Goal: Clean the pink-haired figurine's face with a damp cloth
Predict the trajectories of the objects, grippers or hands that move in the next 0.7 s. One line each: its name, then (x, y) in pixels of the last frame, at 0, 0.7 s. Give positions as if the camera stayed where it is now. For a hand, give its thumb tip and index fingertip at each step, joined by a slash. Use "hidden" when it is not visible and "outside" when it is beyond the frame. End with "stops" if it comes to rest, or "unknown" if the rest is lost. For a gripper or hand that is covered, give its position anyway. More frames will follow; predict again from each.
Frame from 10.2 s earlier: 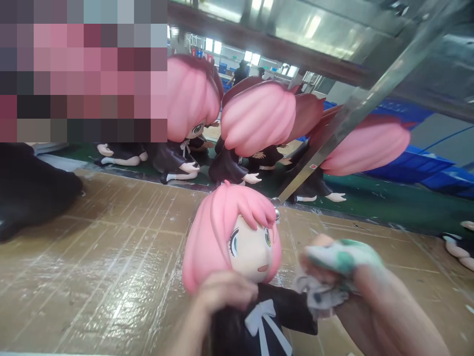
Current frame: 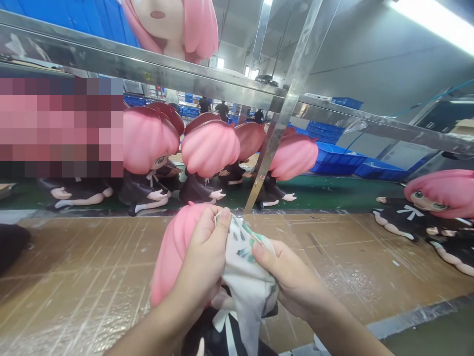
white cloth with green stains: (248, 272) (259, 278)
left hand: (233, 206)/(230, 221) (266, 256)/(256, 250)
right hand: (250, 246)/(230, 257) (270, 252)/(244, 247)

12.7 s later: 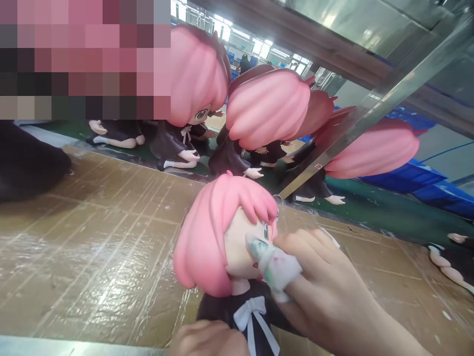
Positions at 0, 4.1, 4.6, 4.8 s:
white cloth with green stains: (276, 267) (257, 249) (262, 271) (401, 271)
right hand: (276, 271)/(272, 275) (263, 243)/(260, 255) (268, 266)/(267, 277) (384, 272)/(356, 257)

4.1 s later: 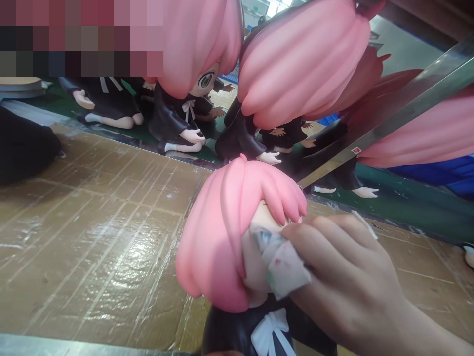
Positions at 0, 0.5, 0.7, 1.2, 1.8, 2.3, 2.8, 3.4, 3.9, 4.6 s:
white cloth with green stains: (281, 262) (291, 299) outside hidden hidden hidden hidden hidden hidden hidden
right hand: (292, 256)/(286, 271) (302, 293)/(299, 307) outside/(467, 300) unknown

